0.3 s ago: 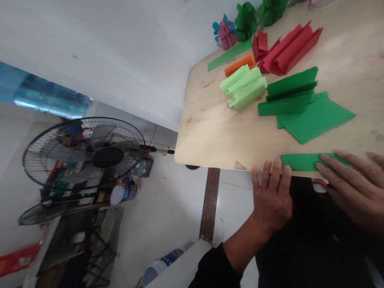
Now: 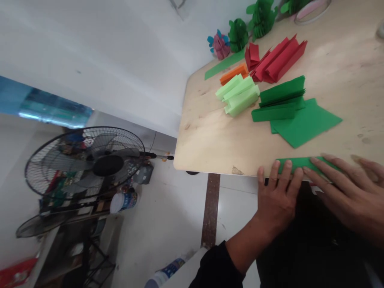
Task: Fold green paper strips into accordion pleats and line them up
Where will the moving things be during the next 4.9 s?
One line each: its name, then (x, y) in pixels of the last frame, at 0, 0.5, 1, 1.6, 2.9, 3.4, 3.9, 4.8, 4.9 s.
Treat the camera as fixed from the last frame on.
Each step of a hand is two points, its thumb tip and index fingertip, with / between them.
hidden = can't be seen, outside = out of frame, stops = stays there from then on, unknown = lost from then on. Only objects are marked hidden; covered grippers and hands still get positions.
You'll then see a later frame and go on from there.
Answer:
green paper sheet: (307, 165) (307, 166) (312, 167) (313, 166) (335, 161) (333, 171) (307, 158) (310, 162) (309, 162)
left hand: (291, 191)/(299, 171) (290, 189)/(299, 171) (295, 188)/(301, 170) (289, 170)/(296, 164) (328, 162)/(305, 138) (335, 179)/(312, 156) (293, 169)/(297, 150) (310, 193)/(311, 173) (309, 193)/(312, 174)
right hand: (331, 196)/(308, 174) (355, 199)/(331, 176) (345, 185)/(336, 163) (341, 182)/(327, 165) unknown

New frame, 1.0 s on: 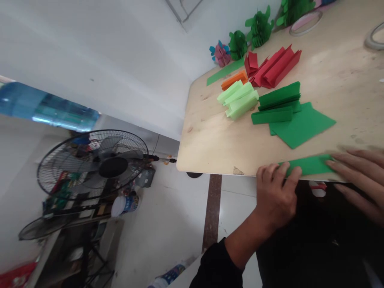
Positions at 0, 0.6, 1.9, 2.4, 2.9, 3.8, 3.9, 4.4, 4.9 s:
green paper sheet: (308, 166) (308, 165) (324, 158) (323, 166) (302, 157) (307, 162) (305, 162) (311, 164) (302, 165)
left hand: (293, 187)/(299, 169) (286, 169)/(293, 163) (317, 157)/(298, 138) (323, 172)/(305, 154) (290, 167)/(293, 149) (308, 191)/(308, 172) (307, 191)/(309, 173) (304, 188)/(309, 174) (289, 189)/(295, 174)

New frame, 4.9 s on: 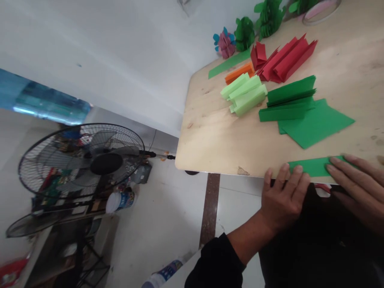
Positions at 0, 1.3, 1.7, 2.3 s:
green paper sheet: (316, 167) (298, 103) (295, 105) (306, 105)
left hand: (299, 191)/(306, 176) (272, 118)/(276, 115) (268, 114)/(272, 105) (292, 126)/(293, 123)

